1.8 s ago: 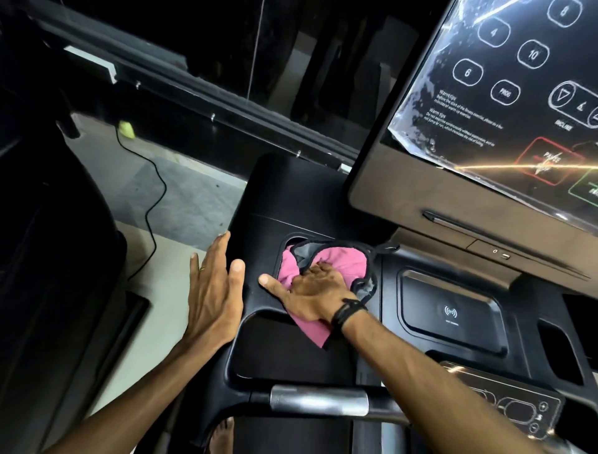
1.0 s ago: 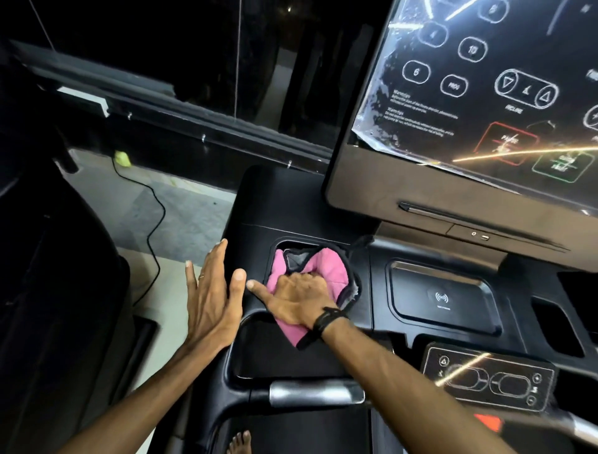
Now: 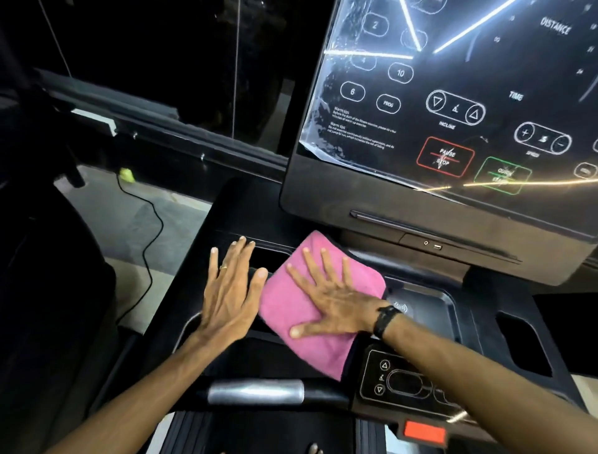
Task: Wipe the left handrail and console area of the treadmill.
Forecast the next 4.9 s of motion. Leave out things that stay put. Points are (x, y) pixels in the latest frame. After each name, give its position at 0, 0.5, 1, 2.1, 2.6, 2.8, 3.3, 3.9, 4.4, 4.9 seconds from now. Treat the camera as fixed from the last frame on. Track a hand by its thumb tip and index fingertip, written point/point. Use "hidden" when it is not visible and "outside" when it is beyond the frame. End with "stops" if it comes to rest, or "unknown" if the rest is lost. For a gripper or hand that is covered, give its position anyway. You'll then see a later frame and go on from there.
pink cleaning cloth: (320, 301) (401, 301) (381, 297) (387, 306) (384, 299) (406, 296) (478, 330) (360, 298) (376, 297) (442, 312)
left hand: (261, 265)/(249, 243) (308, 271)/(282, 246) (332, 273)/(307, 245) (339, 281)/(329, 249) (341, 285)/(329, 251) (342, 288)/(331, 255) (355, 284)/(343, 254) (347, 274)/(334, 245) (351, 277)/(340, 247) (355, 280)/(344, 247)
right hand: (292, 330)/(290, 260) (395, 331)/(371, 294) (374, 313)/(353, 279) (375, 336)/(357, 317) (362, 311)/(346, 297) (384, 296)/(370, 278) (454, 347)/(436, 325) (344, 338)/(323, 297) (356, 342)/(333, 298) (413, 346)/(390, 307)

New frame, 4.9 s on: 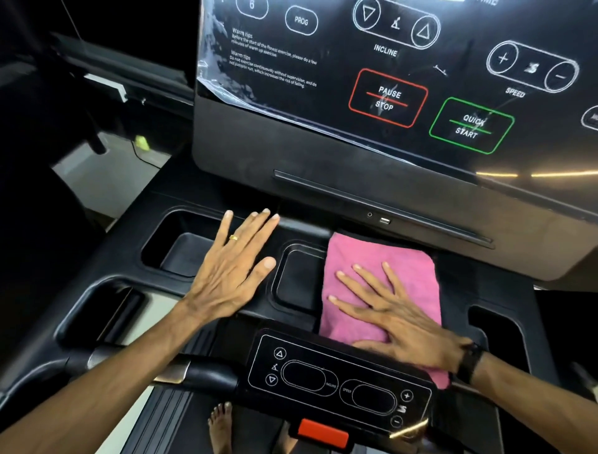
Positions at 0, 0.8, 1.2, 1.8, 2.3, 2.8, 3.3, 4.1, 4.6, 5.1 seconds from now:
pink cleaning cloth: (383, 300) (365, 287) (393, 294) (439, 319) (452, 326) (458, 305) (496, 369) (481, 355) (486, 349) (500, 341)
left hand: (274, 254)/(273, 215) (279, 262)/(278, 222) (296, 271)/(296, 233) (332, 288)/(342, 247) (342, 293)/(354, 250) (369, 302)/(386, 263) (423, 330)/(447, 290) (466, 336)/(480, 292) (441, 329)/(452, 280) (447, 340)/(462, 291)
right hand: (340, 335)/(323, 288) (326, 317)/(310, 277) (366, 321)/(361, 271) (399, 323)/(418, 283) (418, 319)/(441, 285) (425, 281)/(454, 264) (466, 364)/(480, 331) (469, 316)/(466, 323) (487, 308)/(471, 330) (466, 310)/(494, 295)

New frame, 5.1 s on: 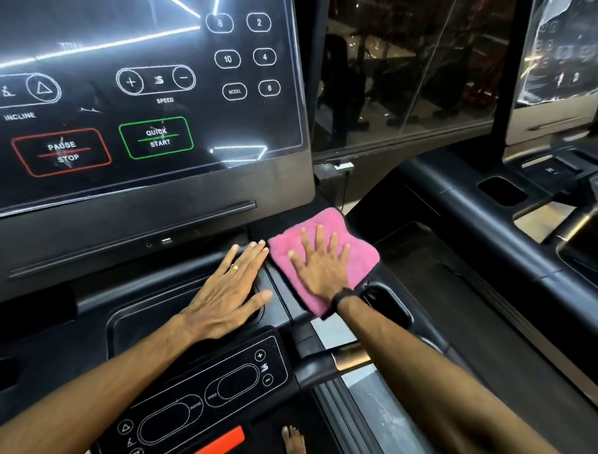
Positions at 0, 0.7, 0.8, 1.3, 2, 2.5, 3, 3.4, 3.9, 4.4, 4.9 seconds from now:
pink cleaning cloth: (323, 258) (349, 276) (366, 266) (369, 251) (359, 250) (331, 259) (307, 253) (299, 252) (301, 257) (348, 247) (359, 242)
left hand: (271, 290)/(266, 248) (290, 284)/(281, 247) (289, 274)/(281, 239) (307, 273)/(291, 238) (305, 265)/(292, 234) (294, 244)/(285, 219) (281, 235)/(272, 217) (282, 232)/(271, 217) (284, 232)/(272, 219) (288, 245)/(275, 227) (309, 254)/(297, 227)
right hand: (290, 255)/(303, 231) (336, 271)/(344, 248) (355, 258)/(364, 238) (363, 236)/(368, 228) (342, 261)/(346, 238) (299, 269)/(309, 252) (281, 237)/(284, 227) (275, 236)/(276, 229) (279, 259)/(279, 243) (345, 247)/(344, 227) (343, 225)/(354, 213)

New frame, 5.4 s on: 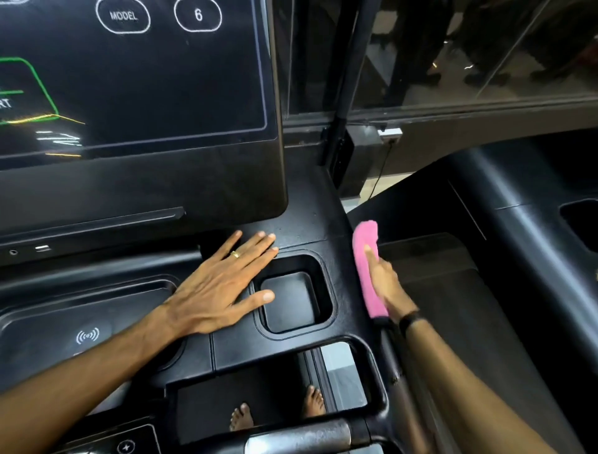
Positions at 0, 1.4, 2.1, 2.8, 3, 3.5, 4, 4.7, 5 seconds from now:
pink cleaning cloth: (370, 268) (335, 220) (333, 231) (343, 225) (330, 189) (319, 183) (286, 184) (288, 196) (333, 217)
left hand: (272, 290)/(274, 242) (259, 282)/(253, 270) (262, 290)/(254, 282) (263, 289)/(255, 281) (264, 290)/(255, 281) (263, 290)/(253, 282) (263, 289)/(252, 283) (263, 291)/(248, 285) (263, 292)/(248, 286)
right hand: (368, 246)/(375, 253) (299, 222)/(308, 192) (311, 234)/(310, 205) (338, 208)/(349, 191) (314, 175)/(324, 161) (280, 185)/(291, 162) (231, 207)/(246, 169) (250, 211)/(250, 189) (310, 235)/(316, 206)

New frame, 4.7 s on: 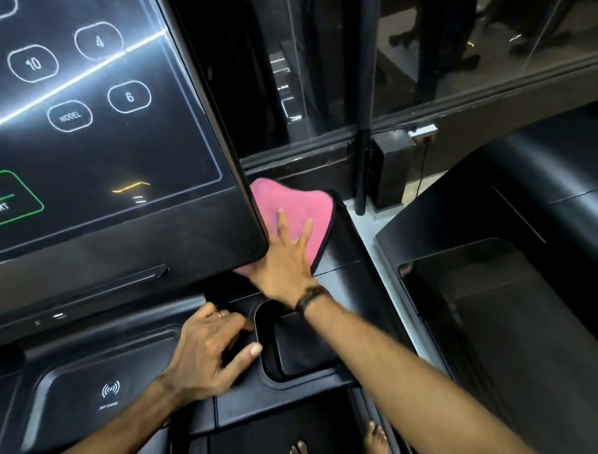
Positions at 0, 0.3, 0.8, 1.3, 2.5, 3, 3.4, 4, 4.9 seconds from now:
pink cleaning cloth: (291, 228) (336, 245) (333, 228) (307, 259) (309, 247) (317, 237) (352, 267) outside (442, 383)
left hand: (257, 338)/(249, 330) (259, 339)/(249, 331) (258, 340)/(238, 346) (247, 332)/(225, 351) (191, 344)/(182, 354) (201, 349)/(191, 359) (256, 349)/(246, 361) (307, 440)/(300, 438) (346, 374)/(337, 377)
right hand: (251, 250)/(252, 228) (313, 268)/(317, 235) (291, 229)/(305, 215) (255, 264)/(273, 263) (264, 246)/(270, 231) (273, 232)/(289, 222) (336, 261)/(343, 242) (397, 453)/(410, 397) (436, 353)/(423, 353)

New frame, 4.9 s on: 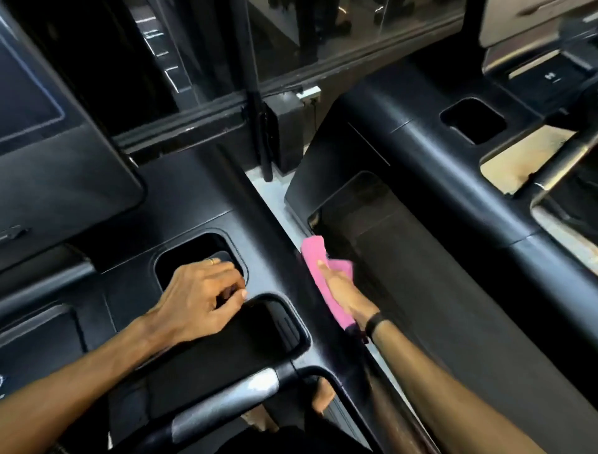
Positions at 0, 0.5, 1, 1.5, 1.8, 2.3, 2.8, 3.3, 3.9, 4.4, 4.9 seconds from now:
pink cleaning cloth: (329, 281) (301, 265) (282, 217) (242, 172) (286, 234) (316, 273) (325, 323) (262, 376) (257, 393) (241, 401) (192, 406)
left hand: (244, 285)/(239, 292) (232, 245)/(225, 253) (216, 232)/(207, 239) (214, 239)/(206, 242) (207, 242)/(201, 252) (238, 271)/(238, 282) (222, 322)/(234, 328) outside outside outside outside
right hand: (320, 258)/(315, 265) (292, 241)/(294, 236) (273, 195)/(276, 205) (229, 163)/(237, 152) (268, 225)/(270, 209) (301, 258)/(301, 250) (298, 342)/(290, 310) (251, 423)/(233, 360) (257, 417)/(242, 386) (236, 433)/(218, 399) (202, 440)/(175, 412)

